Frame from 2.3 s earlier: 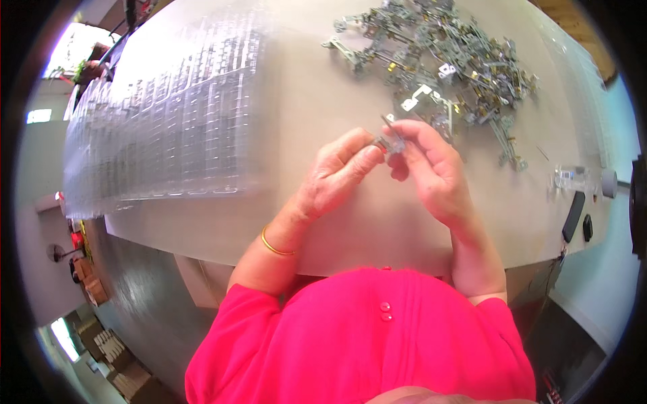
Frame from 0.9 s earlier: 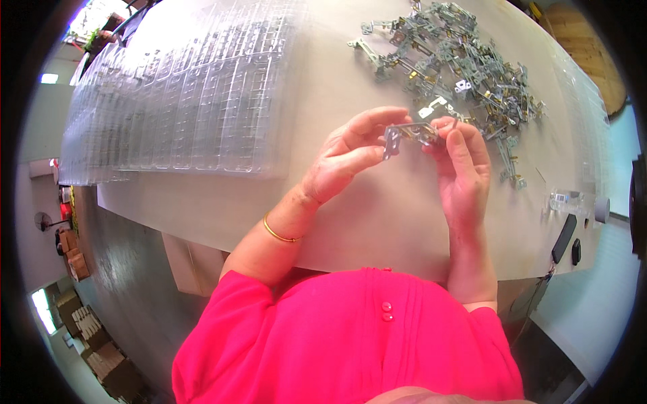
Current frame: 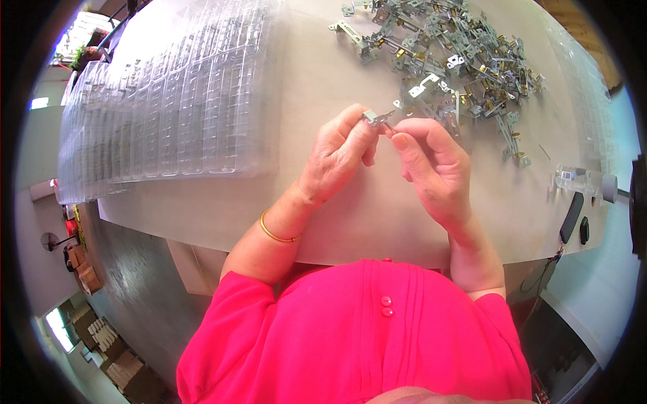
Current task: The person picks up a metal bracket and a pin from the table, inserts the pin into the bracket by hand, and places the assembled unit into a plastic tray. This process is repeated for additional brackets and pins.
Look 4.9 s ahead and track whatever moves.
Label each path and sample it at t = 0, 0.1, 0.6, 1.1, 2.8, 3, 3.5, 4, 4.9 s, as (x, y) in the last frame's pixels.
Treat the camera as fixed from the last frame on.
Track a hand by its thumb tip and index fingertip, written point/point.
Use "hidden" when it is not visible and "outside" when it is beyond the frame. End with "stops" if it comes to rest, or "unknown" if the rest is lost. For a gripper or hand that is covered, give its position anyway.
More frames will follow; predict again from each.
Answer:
metal bracket with brass clip: (373, 121) (374, 123) (380, 126) (391, 141) (391, 147) (395, 144) (385, 133) (395, 128) (390, 107)
thin metal pin: (389, 126) (388, 128) (394, 122) (398, 121) (397, 129) (414, 115) (397, 121) (425, 107) (396, 112)
left hand: (372, 119)/(383, 134) (372, 122)/(382, 134) (373, 125)/(373, 122) (382, 138)/(380, 135) (378, 143)/(384, 142) (379, 142)/(383, 140) (380, 138)/(382, 128) (377, 141)/(390, 127) (385, 134)/(385, 102)
right hand: (399, 140)/(395, 136) (398, 139)/(394, 136) (395, 136)/(401, 123) (397, 135)/(400, 131) (404, 138)/(398, 129) (414, 126)/(414, 116) (403, 130)/(402, 123) (429, 118)/(429, 109) (411, 128)/(410, 114)

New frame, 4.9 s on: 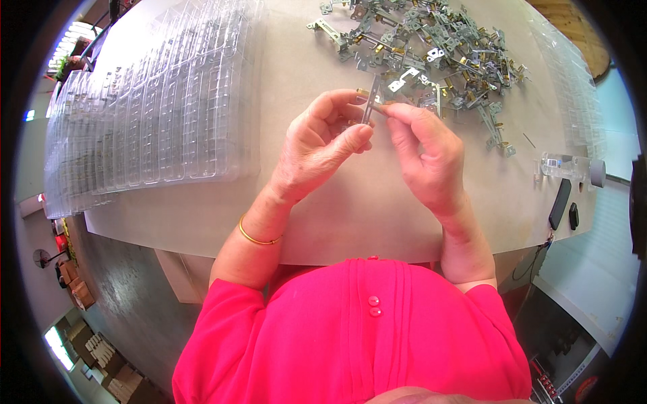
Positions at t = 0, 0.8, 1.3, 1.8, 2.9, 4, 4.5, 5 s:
metal bracket with brass clip: (370, 102) (366, 106) (376, 121) (365, 119) (85, 146) (120, 135) hidden hidden
thin metal pin: (376, 107) (377, 113) (394, 106) (386, 102) (361, 126) (358, 131) (344, 141) (327, 173)
left hand: (366, 129)/(365, 97) (363, 131)/(356, 98) (370, 138)/(378, 112) (371, 132)/(367, 106) (90, 163)/(89, 153) (118, 145)/(118, 147) (111, 141)/(107, 139) (358, 114)/(361, 110)
right hand: (392, 122)/(391, 108) (391, 127)/(392, 121) (402, 116)/(394, 106) (394, 116)/(387, 103) (369, 136)/(364, 129) (365, 138)/(360, 132) (357, 144)/(350, 136) (327, 206)/(320, 202)

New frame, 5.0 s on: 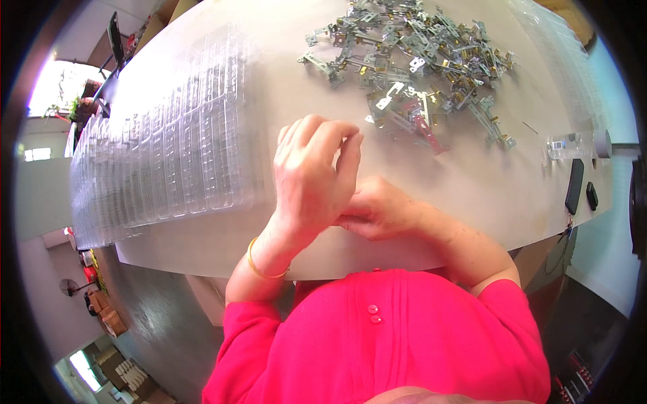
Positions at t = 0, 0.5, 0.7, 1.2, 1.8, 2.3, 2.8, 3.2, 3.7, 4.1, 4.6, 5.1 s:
thin metal pin: (334, 194) (322, 228) (321, 227) (321, 223) (322, 218) (325, 213) (346, 163) (364, 126) (377, 118) (384, 117) (390, 114) (389, 108)
metal bracket with brass clip: (376, 113) (376, 113) (375, 114) (378, 113) (378, 106) (366, 116) (332, 132) (328, 142) (332, 148) (332, 151) stops
metal bracket with brass clip: hidden hidden hidden hidden hidden hidden (355, 100) (355, 116) (367, 125) stops
left hand: (349, 137)/(350, 133) (368, 107)/(362, 110) (374, 109)/(366, 114) (373, 106)/(367, 110) (373, 104)/(366, 107) (360, 98)/(360, 107) (326, 112)/(335, 120) (324, 124)/(332, 134) (332, 132)/(340, 140) (335, 132)/(343, 142) stops
right hand: (337, 224)/(329, 220) (338, 224)/(336, 223) (337, 225)/(337, 222) (336, 223)/(332, 220) (336, 220)/(329, 216) (340, 212)/(333, 210) (356, 172)/(347, 164) (372, 135)/(366, 127) (385, 127)/(376, 119) (389, 129)/(380, 119) (395, 124)/(384, 116) (399, 117)/(388, 108)

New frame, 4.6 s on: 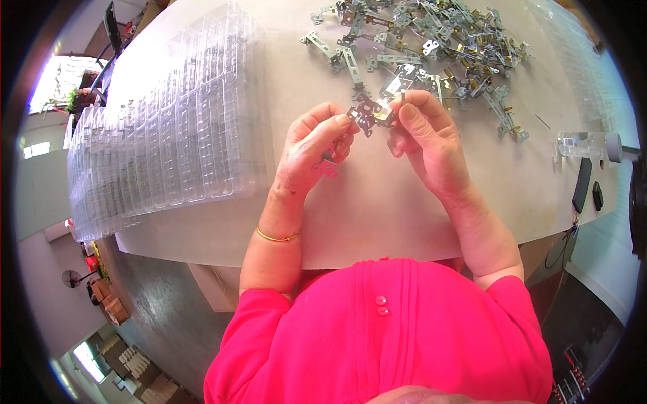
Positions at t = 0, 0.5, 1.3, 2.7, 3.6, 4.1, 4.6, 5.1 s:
thin metal pin: (403, 98) (402, 92) (404, 93) (412, 89) (411, 101) (419, 80) (387, 90) (363, 89)
metal bracket with brass clip: (339, 139) (339, 141) (340, 141) (352, 147) (348, 144) (342, 128) (345, 123) (343, 120)
metal bracket with brass clip: (380, 114) (383, 111) (385, 112) (386, 113) (383, 109) (414, 96) hidden hidden
left hand: (343, 117)/(350, 130) (341, 116)/(354, 129) (347, 116)/(359, 130) (355, 119)/(363, 128) (349, 119)/(360, 127) (336, 107)/(348, 114) stops
right hand: (409, 108)/(397, 100) (413, 102)/(400, 91) (410, 107)/(400, 96) (421, 103)/(413, 93) (414, 114)/(408, 103) (424, 90)/(423, 83) (402, 96)/(401, 87) (377, 94)/(375, 87)

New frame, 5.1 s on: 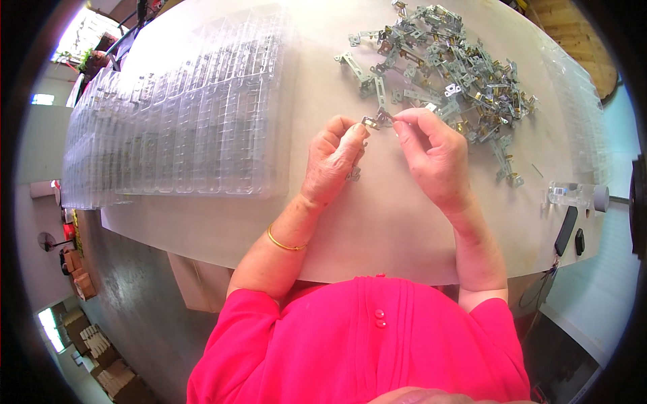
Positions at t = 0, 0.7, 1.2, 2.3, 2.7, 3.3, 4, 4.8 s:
thin metal pin: (390, 118) (395, 132) (404, 143) (402, 133) (399, 135) (410, 150) (406, 151) (413, 139)
metal bracket with brass clip: (363, 142) (381, 143) (388, 159) (371, 153) (385, 147) (403, 177) (374, 172) (369, 147)
left hand: (361, 128)/(365, 137) (376, 147)/(370, 149) (387, 162)/(384, 163) (370, 140)/(369, 146) (376, 152)/(372, 153) (388, 179)/(384, 182) (379, 145)/(386, 166) (356, 127)/(382, 131)
right hand: (401, 126)/(401, 119) (409, 145)/(411, 128) (410, 151)/(411, 146) (410, 143)/(410, 141) (415, 145)/(409, 138) (414, 153)/(408, 163) (410, 162)/(410, 159) (415, 147)/(414, 141)

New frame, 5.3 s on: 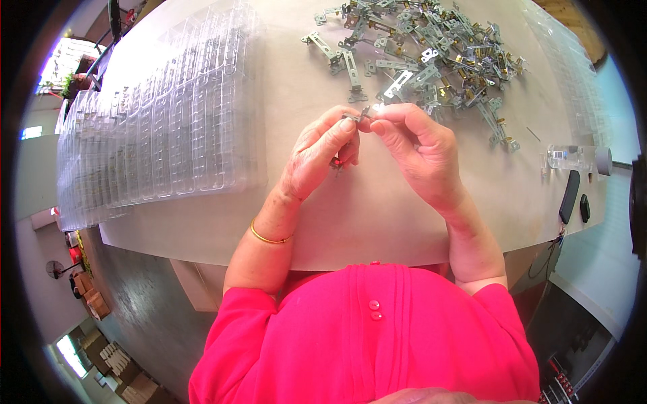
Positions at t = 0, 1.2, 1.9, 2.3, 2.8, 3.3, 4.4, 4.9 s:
thin metal pin: (368, 118) (381, 106) (371, 116) (365, 121) (376, 126) (376, 117) (368, 117) (367, 132)
metal bracket with brass clip: (348, 137) (343, 140) (346, 134) (368, 135) (382, 151) (364, 139) (359, 107) (370, 114)
left hand: (348, 119)/(365, 127) (346, 117)/(367, 131) (348, 122)/(364, 131) (363, 141)/(369, 136) (378, 157)/(377, 151) (370, 140)/(368, 125) (363, 136)/(350, 79) (368, 141)/(354, 83)
right hand: (377, 126)/(378, 121) (389, 120)/(387, 118) (383, 121)/(385, 119) (387, 126)/(375, 120) (385, 126)/(384, 118) (383, 125)/(380, 120) (384, 128)/(382, 118) (384, 136)/(382, 127)

